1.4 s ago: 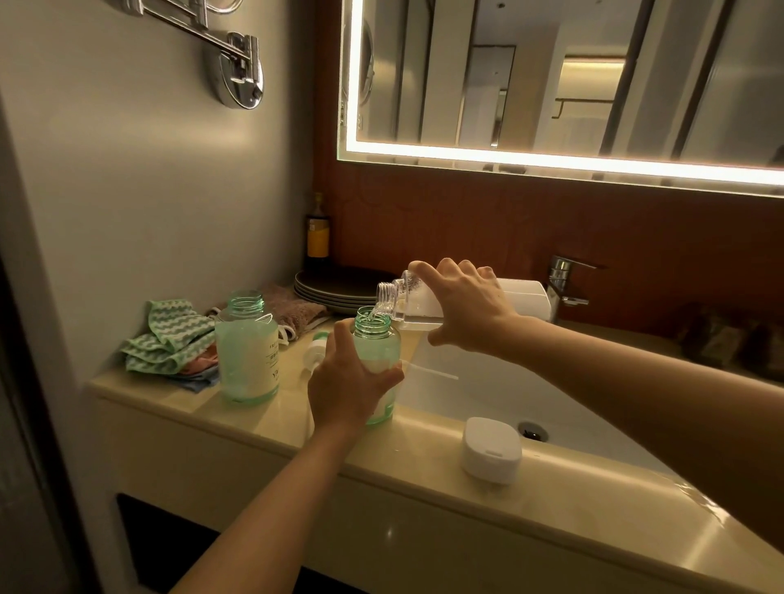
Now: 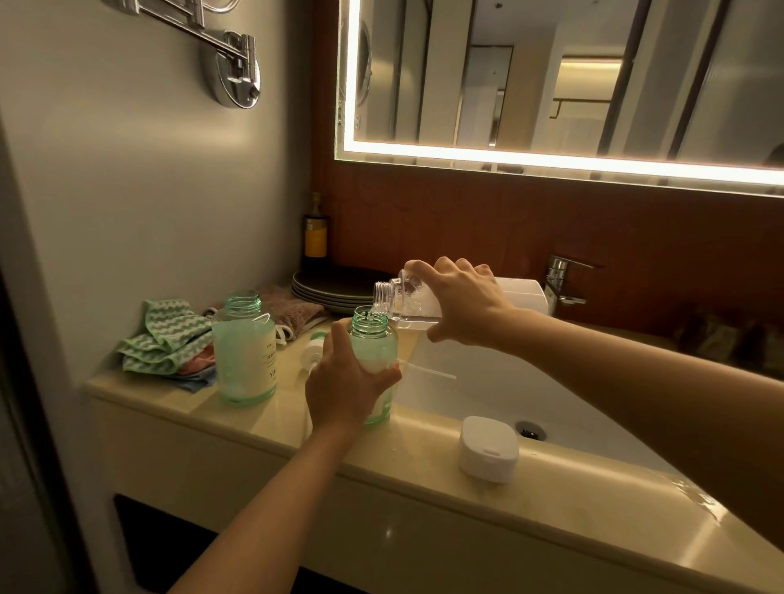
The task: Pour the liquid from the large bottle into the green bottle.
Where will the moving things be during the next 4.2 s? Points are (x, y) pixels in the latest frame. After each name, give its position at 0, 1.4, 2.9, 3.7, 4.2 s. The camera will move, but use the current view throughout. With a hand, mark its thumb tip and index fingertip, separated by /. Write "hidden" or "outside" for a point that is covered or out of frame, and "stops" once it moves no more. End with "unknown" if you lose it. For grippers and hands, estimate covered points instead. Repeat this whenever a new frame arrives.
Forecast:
large clear bottle with white label: (469, 301) (468, 300) (469, 298) (468, 300) (450, 329)
slim green bottle: (372, 370) (372, 369) (372, 369) (371, 369) (361, 357)
left hand: (401, 362)/(348, 323) (400, 363)/(347, 322) (401, 363)/(348, 322) (399, 363)/(347, 322) (388, 350)/(339, 306)
right hand: (419, 330)/(402, 257) (417, 332)/(401, 256) (417, 332)/(399, 257) (418, 332)/(402, 258) (408, 344)/(414, 276)

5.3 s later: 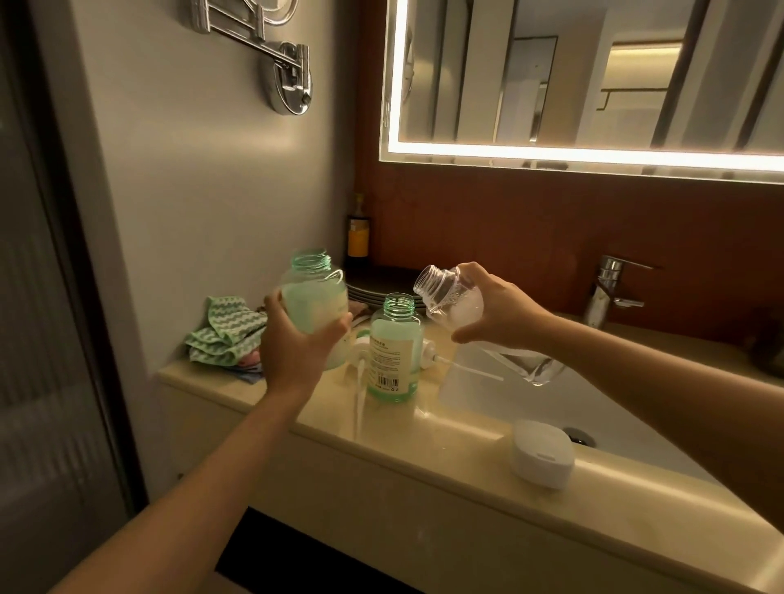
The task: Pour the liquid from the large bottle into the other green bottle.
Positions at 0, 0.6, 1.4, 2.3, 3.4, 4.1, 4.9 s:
large clear bottle with white label: (488, 323) (535, 330) (542, 316) (543, 306) stops
wide green bottle: (316, 311) (436, 386) stops
left hand: (355, 314)/(298, 291) (469, 396)/(416, 332) stops
right hand: (447, 336)/(451, 267) (492, 353)/(489, 272) (486, 345)/(475, 264) (489, 343)/(470, 262) stops

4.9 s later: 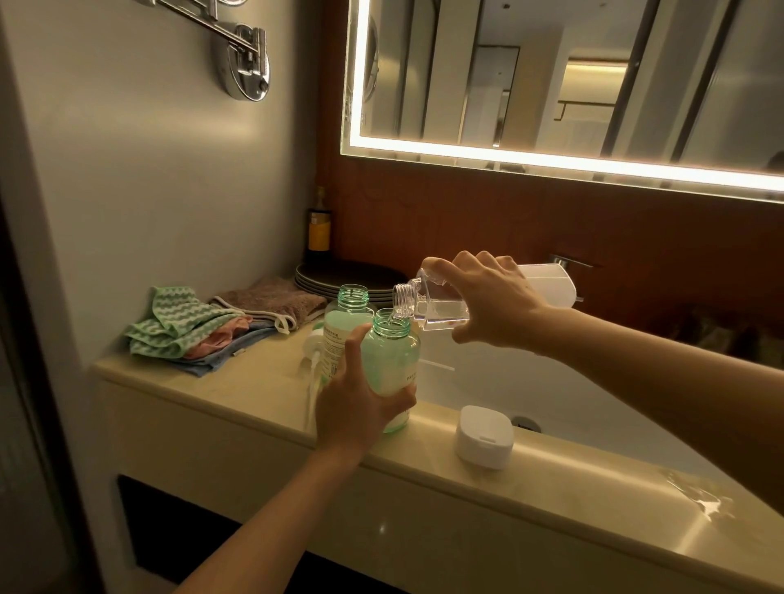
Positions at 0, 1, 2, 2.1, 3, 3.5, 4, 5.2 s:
large clear bottle with white label: (488, 293) (487, 291) (487, 289) (487, 288) (487, 281) (484, 266) (474, 244) (537, 331)
left hand: (419, 384)/(369, 321) (417, 388)/(365, 325) (418, 387)/(368, 323) (416, 388)/(367, 324) (416, 387)/(366, 324) (417, 388)/(366, 323) (417, 388)/(366, 326) (417, 379)/(354, 308)
right hand: (440, 329)/(419, 253) (440, 327)/(418, 252) (442, 324)/(416, 250) (442, 325)/(416, 251) (441, 323)/(412, 250) (444, 308)/(407, 247) (464, 293)/(409, 253) (494, 307)/(533, 263)

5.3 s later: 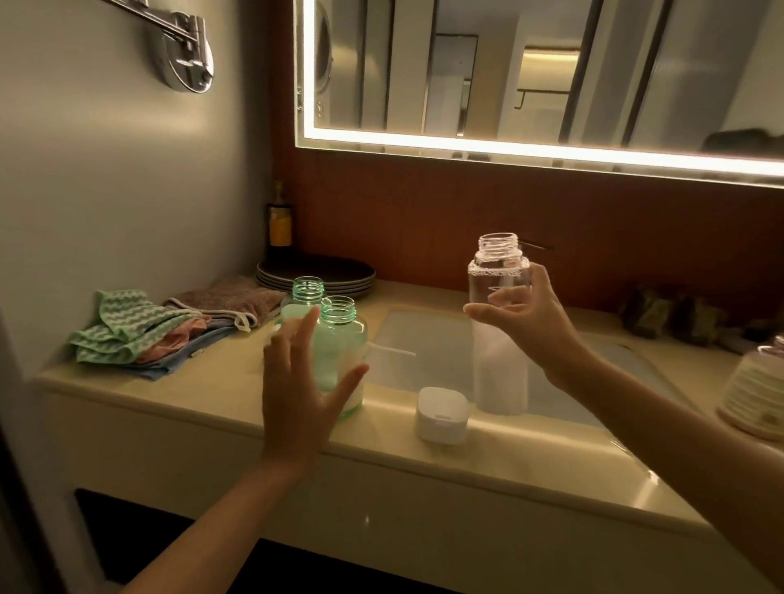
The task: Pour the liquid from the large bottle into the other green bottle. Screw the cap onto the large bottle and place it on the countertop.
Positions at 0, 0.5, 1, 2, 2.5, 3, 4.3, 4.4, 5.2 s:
large clear bottle with white label: (500, 328) (530, 371) (541, 373) (541, 373) (538, 371) (546, 377) stops
white square cap: (442, 415) (442, 415) (442, 415) (502, 297) (569, 268) (564, 279) (563, 285) stops
left hand: (367, 358)/(311, 300) (427, 386)/(407, 348) (439, 351)/(422, 328) (433, 359)/(419, 345) (580, 355)/(523, 292) (578, 369)/(533, 324) (587, 377)/(532, 331) stops
right hand: (463, 303)/(501, 264) (500, 344)/(543, 299) (509, 375)/(517, 351) (465, 310)/(494, 254) (536, 270)/(549, 231) (538, 281)/(539, 243) (533, 295)/(529, 254) (530, 293)/(531, 247) (531, 296)/(523, 253)

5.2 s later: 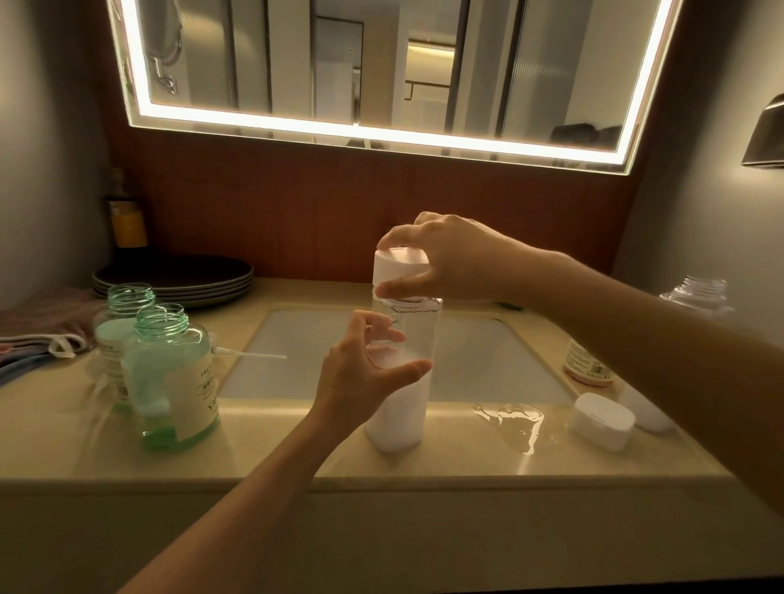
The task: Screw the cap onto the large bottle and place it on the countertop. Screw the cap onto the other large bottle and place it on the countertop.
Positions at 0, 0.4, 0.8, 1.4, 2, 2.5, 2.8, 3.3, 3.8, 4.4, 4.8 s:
large clear bottle with white label: (401, 367) (400, 367) (401, 368) (401, 370) (401, 369) (402, 369) (404, 370) (293, 368) outside outside outside
white square cap: (405, 272) (407, 272) (406, 272) (408, 275) (409, 275) (407, 277) (407, 278) (294, 254) outside outside outside
left hand: (434, 363)/(393, 320) (440, 363)/(393, 320) (435, 362)/(392, 320) (436, 364)/(391, 320) (433, 365)/(391, 320) (435, 365)/(393, 321) (437, 365)/(392, 318) (331, 365)/(287, 310) outside (53, 337)/outside (42, 351)/outside
right hand: (375, 284)/(371, 240) (372, 279)/(379, 243) (376, 279)/(373, 245) (375, 267)/(373, 227) (377, 280)/(381, 245) (371, 271)/(389, 253) (364, 259)/(399, 251) (343, 216)/(341, 268) (186, 307)/(201, 324) (208, 336)/(216, 349) (235, 334)/(242, 345)

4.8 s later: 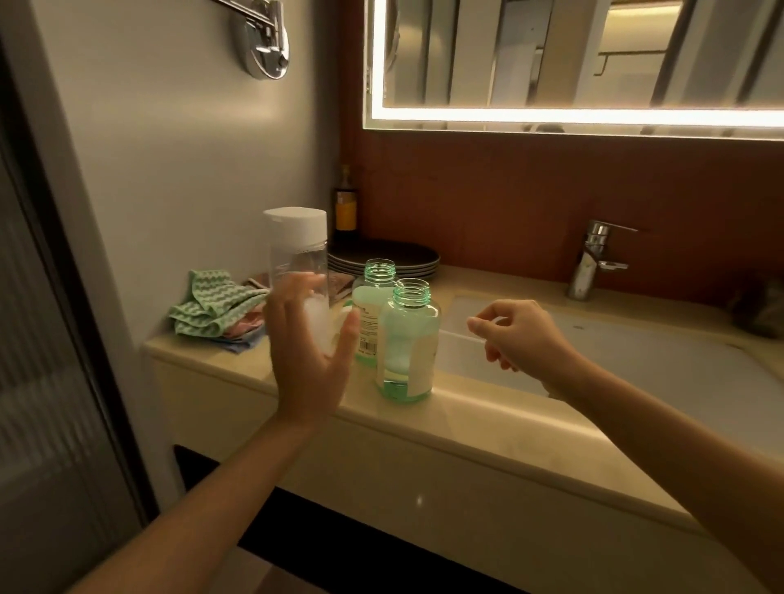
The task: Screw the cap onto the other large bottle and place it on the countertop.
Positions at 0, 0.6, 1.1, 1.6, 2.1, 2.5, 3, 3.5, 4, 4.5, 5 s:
left hand: (349, 304)/(320, 275) (737, 399)/(720, 364) outside outside outside outside outside outside outside outside outside
right hand: (464, 313)/(467, 324) outside outside outside outside outside outside outside outside outside outside

